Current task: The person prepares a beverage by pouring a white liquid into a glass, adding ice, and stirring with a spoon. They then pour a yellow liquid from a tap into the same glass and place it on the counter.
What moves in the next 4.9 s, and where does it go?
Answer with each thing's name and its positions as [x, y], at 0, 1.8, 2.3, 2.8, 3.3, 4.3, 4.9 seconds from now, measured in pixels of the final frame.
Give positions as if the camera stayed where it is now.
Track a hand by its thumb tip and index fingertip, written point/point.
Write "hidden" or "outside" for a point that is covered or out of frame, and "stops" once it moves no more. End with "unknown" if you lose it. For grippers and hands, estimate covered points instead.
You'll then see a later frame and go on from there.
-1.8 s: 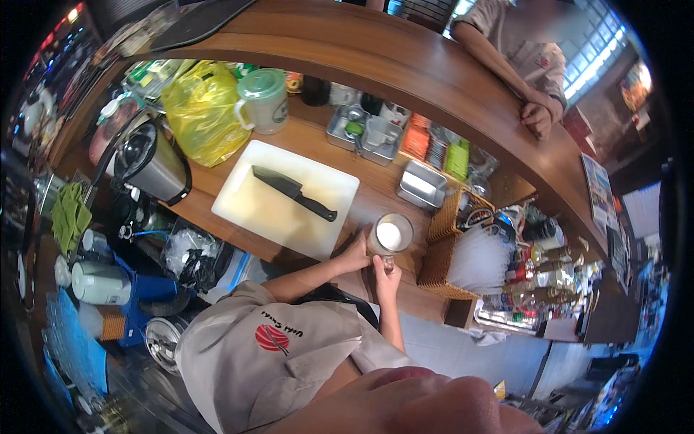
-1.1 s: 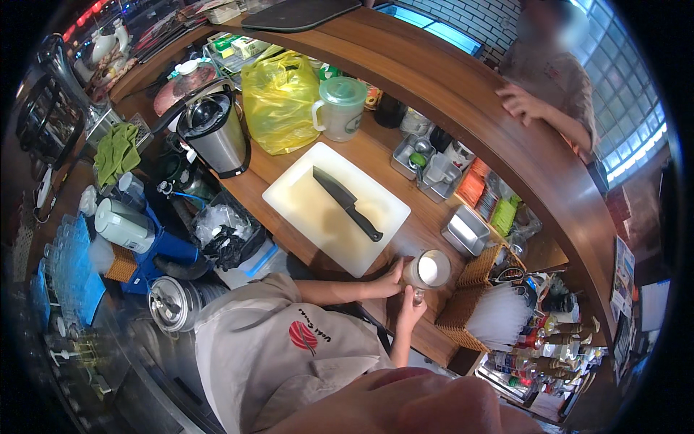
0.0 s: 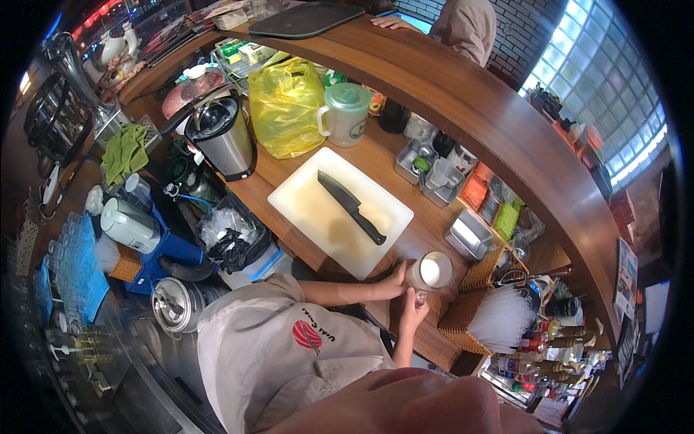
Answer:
glass beer mug with handle: [430, 272] [395, 241] [223, 103] [112, 95] [118, 93] [126, 110] [149, 104]
left hand: [415, 289]/[412, 257] [372, 282]/[390, 243] [227, 139]/[222, 91] [118, 112]/[111, 91] [126, 110]/[117, 97] [144, 122]/[130, 113] [165, 120]/[155, 105]
right hand: [411, 289]/[408, 301] [406, 267]/[416, 273] [251, 72]/[247, 82] [160, 93]/[165, 87] [242, 29]/[239, 15] [351, 52]/[363, 45] [359, 51]/[367, 43]

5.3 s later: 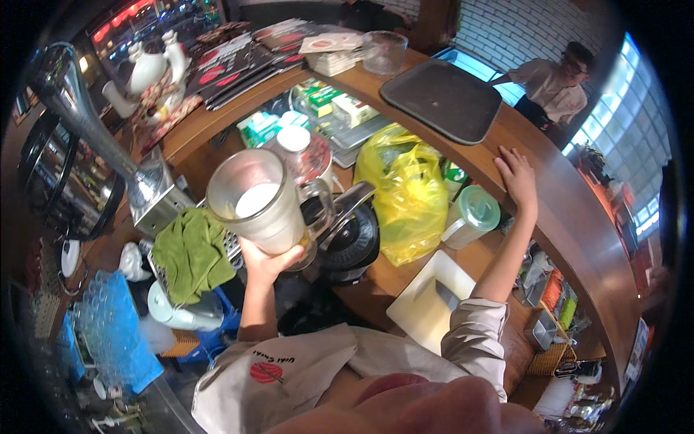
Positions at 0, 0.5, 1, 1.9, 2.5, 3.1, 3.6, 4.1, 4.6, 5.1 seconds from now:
glass beer mug with handle: [262, 208] [251, 217] [261, 218] [255, 228] [266, 232] [273, 221] [239, 190] [145, 213] [85, 176] [70, 157]
left hand: [300, 249]/[267, 207] [292, 253]/[258, 205] [307, 258]/[279, 209] [299, 263]/[273, 216] [313, 272]/[284, 221] [313, 265]/[295, 221] [275, 233]/[229, 178] [167, 247]/[150, 198] [101, 196]/[85, 163] [83, 170]/[71, 136]
right hand: [500, 160]/[506, 149] [344, 120]/[357, 85] [381, 78]/[390, 66] [473, 138]/[474, 136] [458, 146]/[466, 132] [456, 141]/[468, 123] [455, 138]/[465, 110] [478, 88]/[482, 69] unknown

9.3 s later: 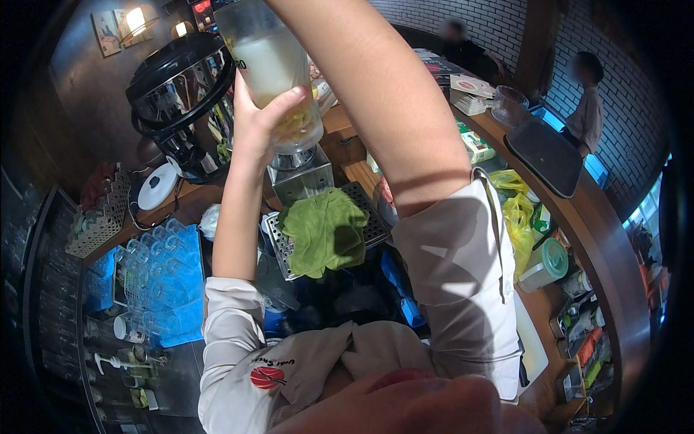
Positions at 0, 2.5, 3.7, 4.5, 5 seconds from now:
glass beer mug with handle: [272, 72] [297, 74] [291, 82] stops
left hand: [303, 89]/[272, 57] [319, 101]/[282, 64] [319, 110]/[284, 71] [313, 105]/[278, 72] [314, 108]/[279, 74]

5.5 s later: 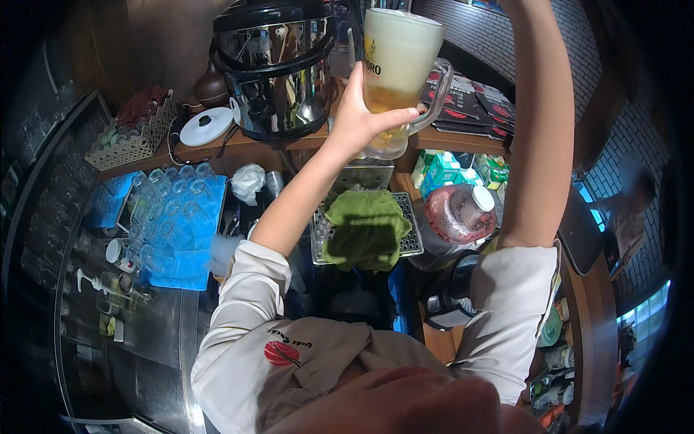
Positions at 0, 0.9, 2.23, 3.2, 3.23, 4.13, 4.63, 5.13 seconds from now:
glass beer mug with handle: [397, 80] [368, 93] outside hidden hidden outside outside outside
left hand: [417, 115]/[390, 69] [387, 134]/[356, 75] outside/[98, 427] outside outside outside outside outside

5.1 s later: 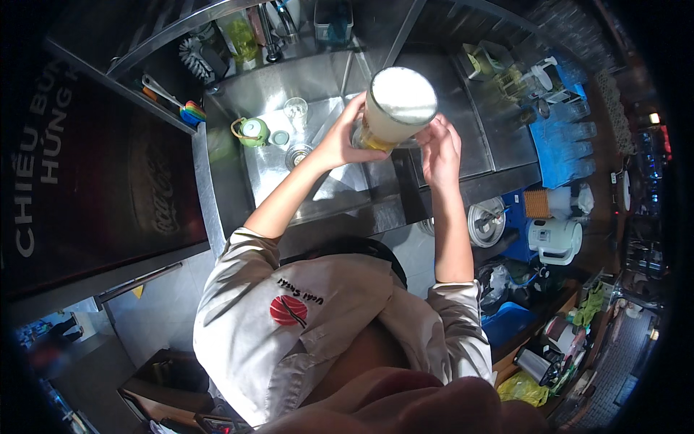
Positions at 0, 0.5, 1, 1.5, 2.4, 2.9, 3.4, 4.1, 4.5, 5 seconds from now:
glass beer mug with handle: [395, 110] [415, 111] [473, 151] [528, 300] [479, 408] [480, 405] [480, 401] stops
left hand: [384, 154]/[374, 93] [347, 135]/[345, 116] [406, 143]/[411, 130] [509, 270]/[514, 263] [482, 392]/[484, 392] [486, 392]/[485, 396] [485, 389]/[485, 392] [485, 388]/[486, 391] [488, 389]/[489, 392] [493, 391]/[494, 395]
right hand: [434, 121]/[428, 125] [448, 123]/[442, 128] [491, 177]/[483, 179] [520, 314]/[513, 315] [468, 420]/[465, 418] [470, 414]/[467, 411] [470, 410]/[468, 407] [470, 408]/[467, 405] [457, 421]/[458, 417] outside

